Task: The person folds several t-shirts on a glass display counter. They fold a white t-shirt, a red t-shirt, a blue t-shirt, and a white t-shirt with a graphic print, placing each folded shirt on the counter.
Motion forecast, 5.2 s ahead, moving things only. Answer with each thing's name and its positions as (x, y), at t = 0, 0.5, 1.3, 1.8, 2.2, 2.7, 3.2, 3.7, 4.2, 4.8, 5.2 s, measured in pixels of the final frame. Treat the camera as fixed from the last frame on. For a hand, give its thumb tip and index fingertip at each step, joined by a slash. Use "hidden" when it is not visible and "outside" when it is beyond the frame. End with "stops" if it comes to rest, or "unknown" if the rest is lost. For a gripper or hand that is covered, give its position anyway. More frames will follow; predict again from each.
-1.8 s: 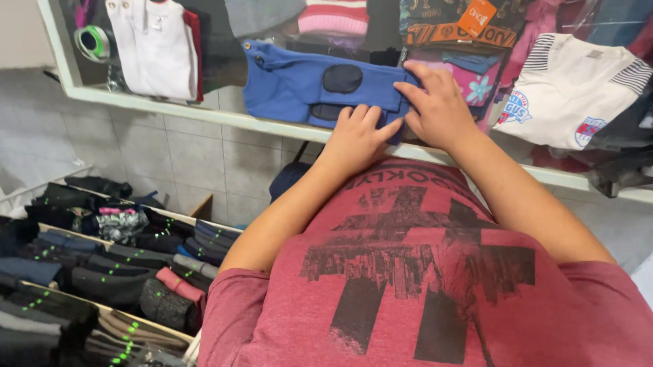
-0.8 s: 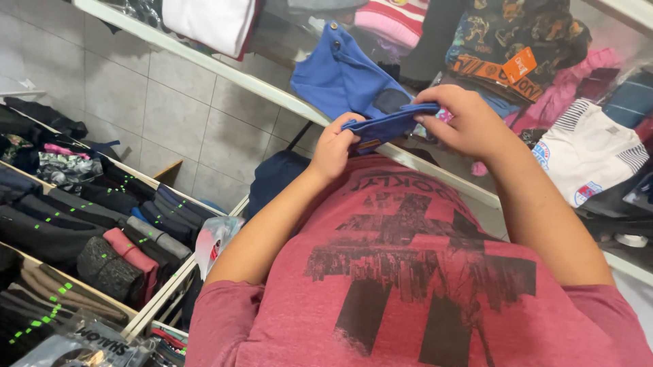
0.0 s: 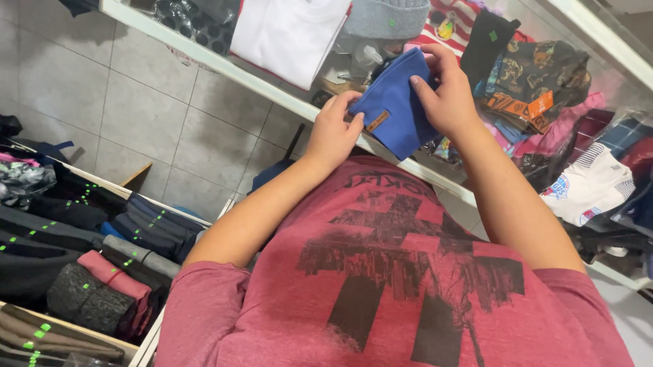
blue shirt with elbow patches: (396, 104) (387, 94) (397, 91) (394, 97) (430, 118) (430, 136) (404, 108) (400, 109) (407, 111) (404, 105) (387, 66)
left hand: (359, 116)/(362, 97) (360, 113)/(359, 95) (381, 117)/(373, 102) (397, 119)/(381, 84) (407, 105)/(401, 81) (407, 128)/(400, 97) (389, 93)/(378, 67) (388, 92)/(381, 60) (393, 90)/(384, 53) (387, 90)/(365, 81) (360, 48)/(353, 26)
right hand: (415, 80)/(420, 50) (377, 113)/(396, 81) (368, 131)/(410, 73) (378, 145)/(401, 85) (416, 145)/(411, 110) (452, 148)/(434, 102) (430, 118)/(447, 97) (428, 109)/(441, 98) (442, 107)/(447, 107) (422, 107)/(440, 103) (413, 76)/(429, 71)

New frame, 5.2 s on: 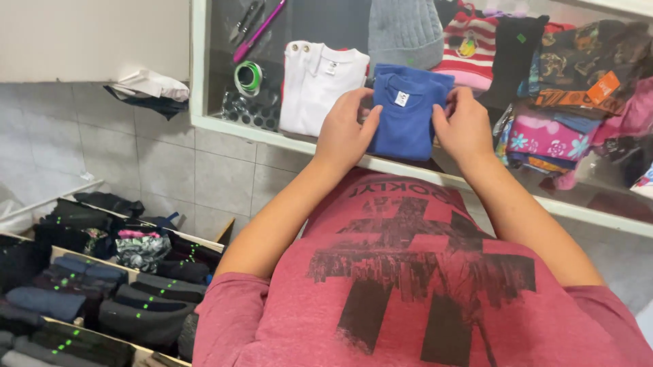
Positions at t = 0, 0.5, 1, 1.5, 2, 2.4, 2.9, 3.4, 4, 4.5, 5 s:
stack of folded white and red shirts: (320, 89) (327, 98) (336, 114) (415, 110) (404, 115) (403, 116) (322, 97) (319, 89) (345, 106) stops
white graphic shirt with striped cuffs: (646, 183) (646, 183) (646, 183) (646, 183) (646, 183) (646, 183) (646, 183) (646, 183) (646, 183) outside outside
left hand: (378, 108)/(369, 93) (302, 102)/(280, 72) (311, 111)/(307, 89) (390, 108)/(385, 90) (381, 111)/(366, 93) (386, 121)/(360, 106) (300, 98)/(283, 82) (393, 146)/(398, 118) (520, 202)/(524, 190) (525, 211)/(527, 196) (522, 211)/(525, 194)
right hand: (437, 110)/(452, 103) (331, 110)/(363, 89) (343, 118)/(361, 104) (435, 115)/(448, 107) (428, 118)/(446, 107) (418, 121)/(441, 109) (334, 112)/(355, 96) (463, 133)/(470, 126) outside outside outside

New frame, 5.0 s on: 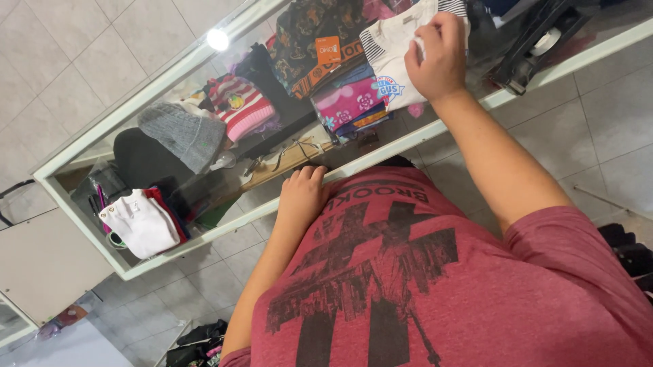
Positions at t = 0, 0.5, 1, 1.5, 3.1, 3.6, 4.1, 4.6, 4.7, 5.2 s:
white graphic shirt with striped cuffs: (403, 56) (417, 51) (447, 43) (342, 134) (286, 127) (305, 119) (249, 139) (291, 144) (296, 139) (288, 137)
left hand: (329, 185)/(323, 171) (332, 184)/(324, 172) (332, 178)/(322, 164) (301, 168)/(274, 149) (239, 197)/(244, 196) (276, 173)/(256, 150) (242, 198)/(212, 189) (284, 220)/(281, 212) (272, 206)/(268, 197) (256, 133)/(222, 109)
right hand: (418, 41)/(422, 36) (457, 40)/(461, 15) (403, 98)/(424, 100) (376, 162)/(369, 136) unknown

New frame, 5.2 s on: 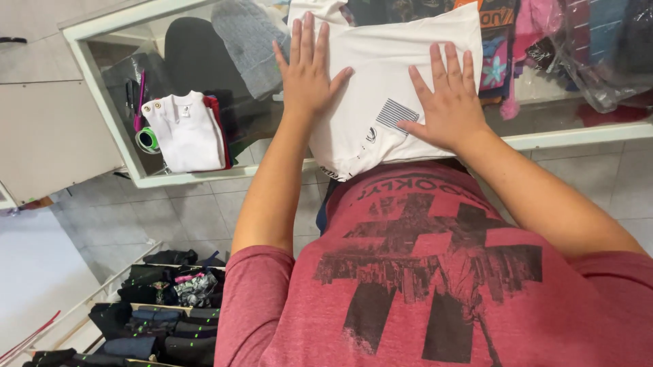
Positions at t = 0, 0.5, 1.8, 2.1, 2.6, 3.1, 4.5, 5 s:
white graphic shirt with striped cuffs: (386, 87) (371, 76) (375, 111) (375, 112) (373, 111) (374, 109) (371, 101) (360, 107)
left hand: (353, 69)/(326, 24) (341, 45)/(319, 1) (343, 197)/(350, 207) (341, 212)/(358, 205) (326, 202)/(329, 186) (303, 183)/(305, 175) (305, 154)/(300, 147) (307, 153)/(301, 151)
right hand: (398, 126)/(410, 66) (386, 135)/(406, 96) (438, 152)/(443, 151) (449, 152)/(451, 153) (460, 164)/(457, 159) (462, 164)/(457, 159) (424, 115)/(429, 95) (347, 106)/(341, 97)

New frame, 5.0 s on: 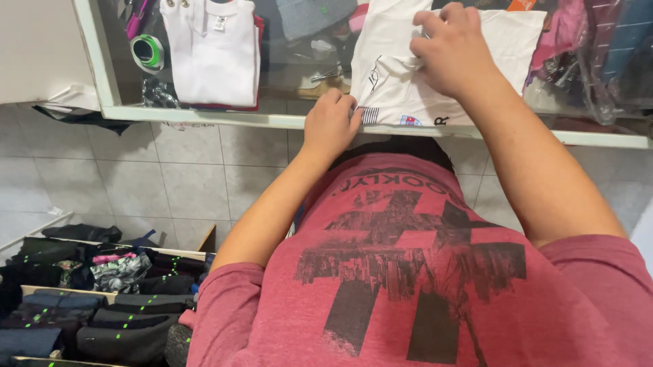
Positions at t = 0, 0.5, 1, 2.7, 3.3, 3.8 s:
white graphic shirt with striped cuffs: (439, 67) (440, 66) (441, 65) (452, 62) (442, 70) (443, 68)
left hand: (360, 110)/(351, 108) (358, 110)/(351, 109) (357, 113)/(350, 110) (394, 91)/(389, 90) unknown
right hand: (423, 64)/(422, 52) (483, 72)/(478, 66) (503, 110)/(502, 106) (498, 118)/(509, 93) (520, 27)/(533, 9) (516, 36)/(525, 24)

